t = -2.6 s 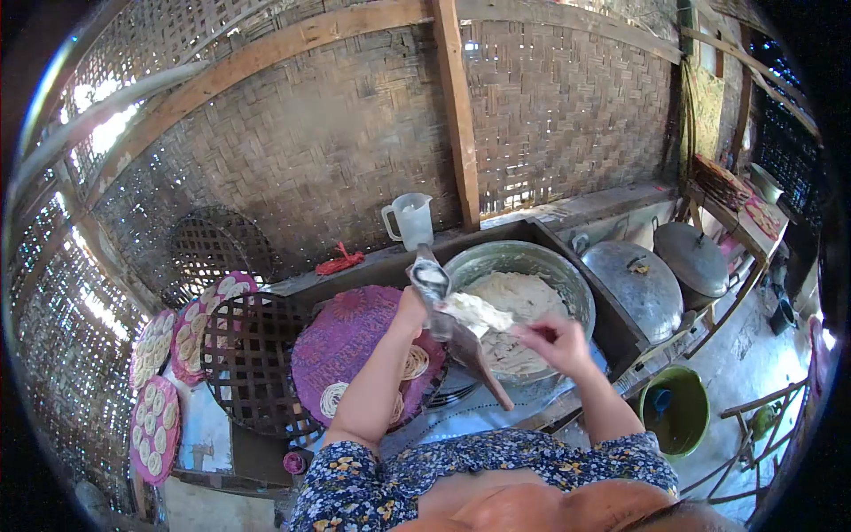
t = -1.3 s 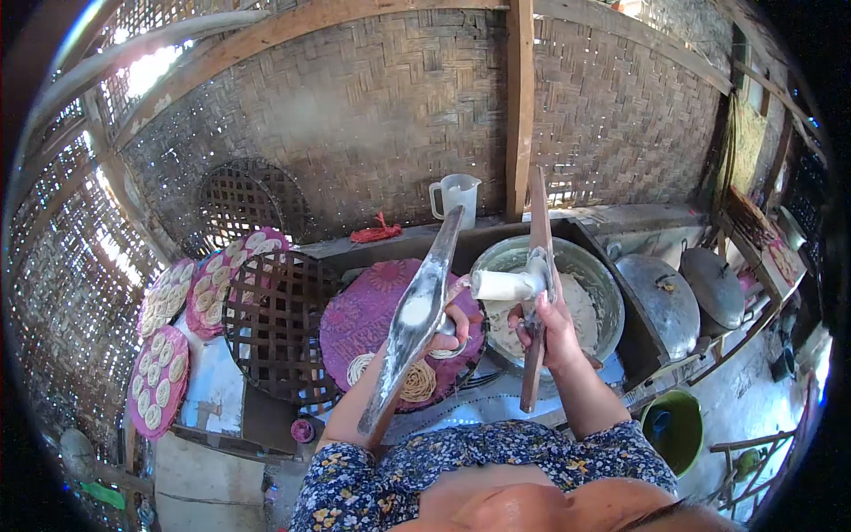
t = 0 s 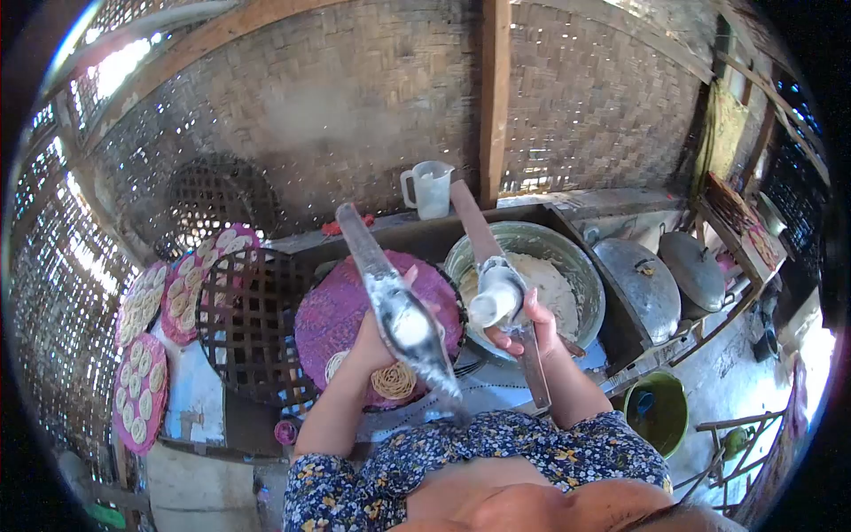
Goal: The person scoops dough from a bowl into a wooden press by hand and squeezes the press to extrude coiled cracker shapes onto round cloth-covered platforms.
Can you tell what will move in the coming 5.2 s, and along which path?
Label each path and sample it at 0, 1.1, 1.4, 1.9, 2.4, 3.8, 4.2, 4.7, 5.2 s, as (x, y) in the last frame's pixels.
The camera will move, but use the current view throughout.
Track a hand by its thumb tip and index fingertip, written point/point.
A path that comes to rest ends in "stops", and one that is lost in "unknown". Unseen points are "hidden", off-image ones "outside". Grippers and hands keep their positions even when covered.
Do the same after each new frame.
wooden press half with metal barrel: (403, 319) (358, 302) (342, 314) (351, 321) (332, 316) (385, 297) (418, 261) (431, 268) (423, 256)
wooden press half with white plunger: (499, 286) (382, 281) (360, 276) (354, 293) (350, 295) (393, 286) (432, 245) stops
left hand: (430, 335)/(409, 270) (369, 321)/(364, 273) (251, 254)/(266, 207) (254, 270)/(276, 246) (231, 266)/(250, 237) (377, 295)/(389, 303) (362, 303)/(344, 274) (323, 195)/(360, 175) (312, 203)/(343, 178)
right hand: (543, 291)/(488, 299) (432, 339)/(406, 329) (438, 297)/(409, 324) (412, 312)/(419, 328) (421, 326)/(419, 319) (445, 331)/(442, 303) (474, 291)/(468, 293) (477, 254)/(479, 290) (475, 256)/(493, 275)

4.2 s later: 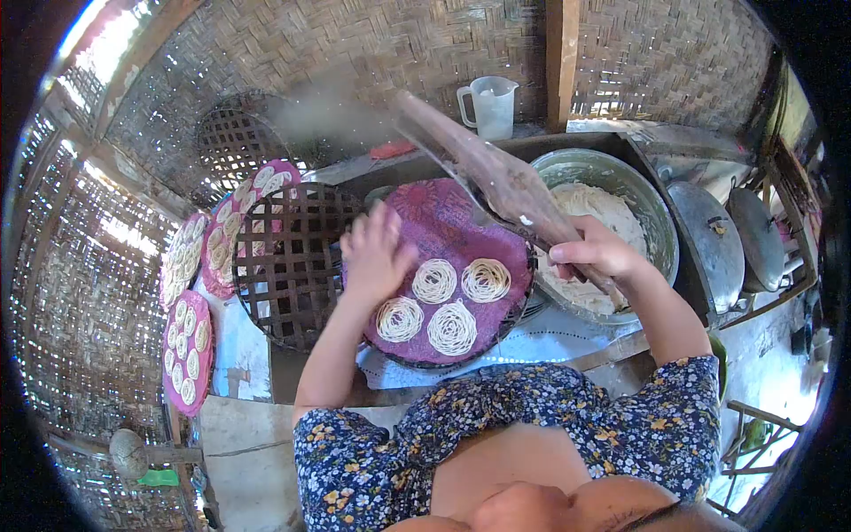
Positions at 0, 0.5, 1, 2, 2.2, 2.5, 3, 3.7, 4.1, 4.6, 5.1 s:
wooden press half with metal barrel: (485, 206) (499, 210) (490, 197) (502, 219) (509, 219) (513, 209) (557, 180) (606, 335) (615, 382) (620, 346) (576, 267)
wooden press half with white plunger: (503, 186) (510, 183) (505, 179) (516, 202) (523, 204) (528, 199) (577, 177) (639, 353) (655, 431) (693, 405) (687, 249)
left hand: (416, 248)/(394, 213) (362, 124)/(407, 96) (349, 135)/(384, 103) (345, 137)/(387, 105) (417, 127)/(459, 116) (504, 188)/(508, 190) (494, 230)/(476, 204) (607, 327)/(608, 314) (598, 380)/(605, 363) (601, 349)/(602, 334) (618, 270)/(619, 223)
right hand: (554, 253)/(544, 247) (556, 198)/(553, 239) (555, 203)/(571, 223) (568, 239)/(572, 241) (576, 246)/(583, 251) (577, 242)/(582, 246) (609, 231)/(606, 245) (641, 322)/(672, 292) (671, 403)/(711, 361) (719, 361)/(743, 325) (736, 250)/(741, 243)

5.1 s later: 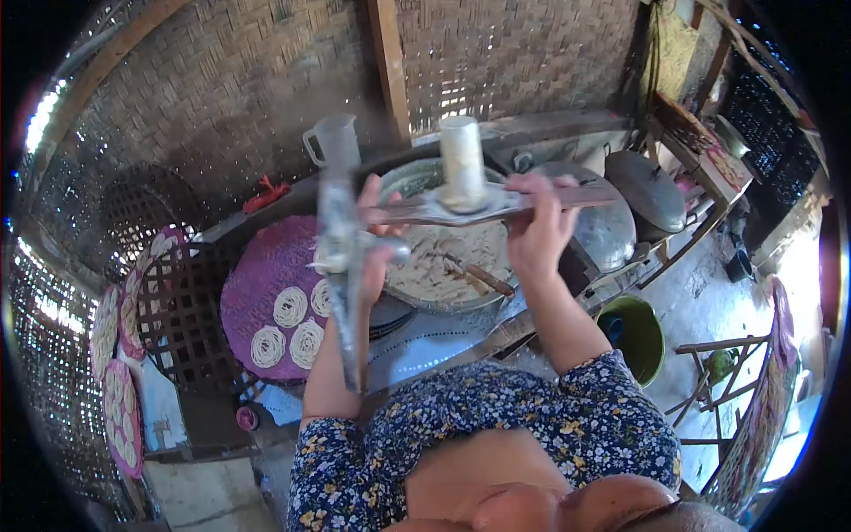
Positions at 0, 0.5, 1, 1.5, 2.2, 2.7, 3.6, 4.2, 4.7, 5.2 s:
wooden press half with metal barrel: (342, 250) (213, 344) (216, 384) (230, 342) (405, 247) (360, 230) (371, 209) (392, 203) (282, 218) (302, 213)
wooden press half with white plunger: (465, 202) (323, 280) (320, 329) (345, 309) (408, 302) (389, 277) (416, 253) (433, 250) (390, 259) (389, 280)
wooden dough spatula: (479, 274) (468, 256) (440, 283) (460, 242) (473, 170) (494, 135) (456, 157) (475, 183) (505, 213) (450, 209)
left hand: (389, 243)/(376, 202) (238, 332)/(231, 304) (233, 395)/(226, 356) (288, 328)/(255, 300) (413, 237)/(398, 219) (374, 224)/(362, 212) (383, 199)/(380, 186) (410, 209)/(401, 189) (329, 222)/(321, 205) (341, 233)/(346, 221)
right hand: (537, 184)/(553, 177) (489, 260)/(480, 252) (431, 284)/(447, 284) (452, 244)/(465, 251) (495, 171)/(473, 154) (520, 132)/(527, 120) (486, 171)/(495, 165) (477, 183)/(488, 177) (503, 214)/(514, 207) (476, 227)/(482, 217)

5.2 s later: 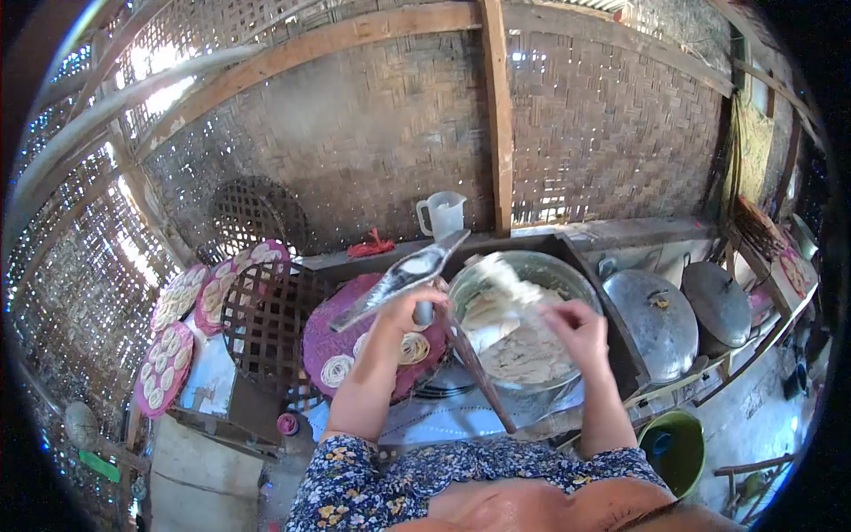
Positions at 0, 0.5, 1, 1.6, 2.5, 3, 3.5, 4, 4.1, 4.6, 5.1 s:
wooden press half with metal barrel: (410, 273) (335, 288) (354, 319) (368, 319) (359, 290) (343, 279) (331, 266) (357, 276) (364, 278) (377, 257) (437, 246)
wooden press half with white plunger: (465, 346) (419, 358) (394, 282) (370, 294) (372, 267) (356, 263) (353, 259) (381, 271) (391, 273) (399, 254) (458, 234)
wooden dough spatula: (529, 299) (513, 347) stops
left hand: (437, 297)/(444, 289) (364, 321)/(370, 264) (374, 348)/(375, 317) (382, 337)/(378, 314) (288, 243)/(306, 243) (270, 236)/(284, 240) (259, 231)/(273, 236) (308, 229)/(331, 228) (371, 262)/(386, 259) (386, 283)/(392, 293) (314, 336)/(288, 314)
right hand: (546, 317)/(553, 311) (481, 340)/(407, 354) (396, 330)/(395, 254) (386, 346)/(386, 301) (410, 282)/(415, 303) (398, 284)/(404, 291) (393, 285)/(391, 272) (426, 303)/(428, 291) (424, 302)/(426, 288) (426, 288)/(430, 279) (470, 277)/(464, 273)

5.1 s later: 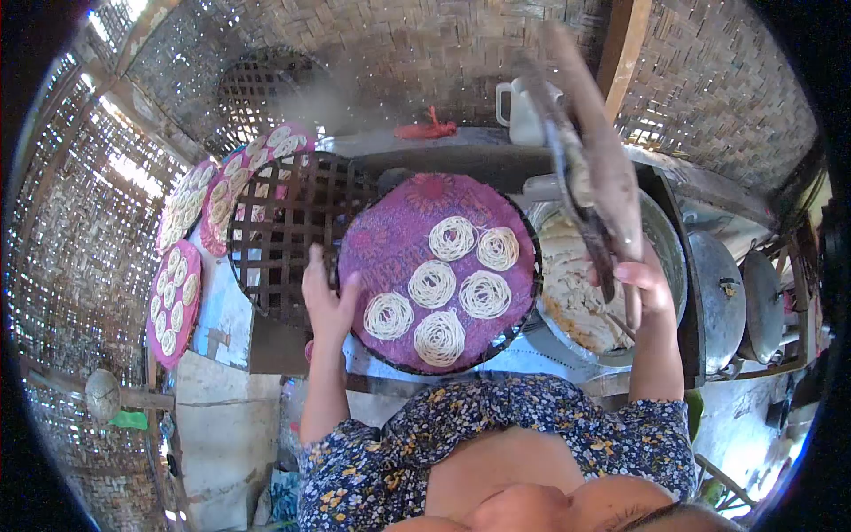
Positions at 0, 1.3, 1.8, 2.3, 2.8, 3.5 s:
wooden press half with metal barrel: (572, 186) (552, 283) (491, 298) (479, 288) (463, 285) (496, 276)
wooden press half with white plunger: (609, 180) (593, 281) (532, 278) (520, 280) (516, 290) (547, 290)
left hand: (356, 278)/(317, 248) (359, 201)/(350, 172) (361, 149)/(430, 109) (353, 178)/(397, 136) (312, 175)/(352, 130) (404, 151)/(485, 135)
right hand: (625, 268)/(597, 234) (601, 377)/(581, 339) (585, 336)/(552, 319) (571, 339)/(565, 323) (577, 359)/(572, 312) (587, 366)/(584, 311)

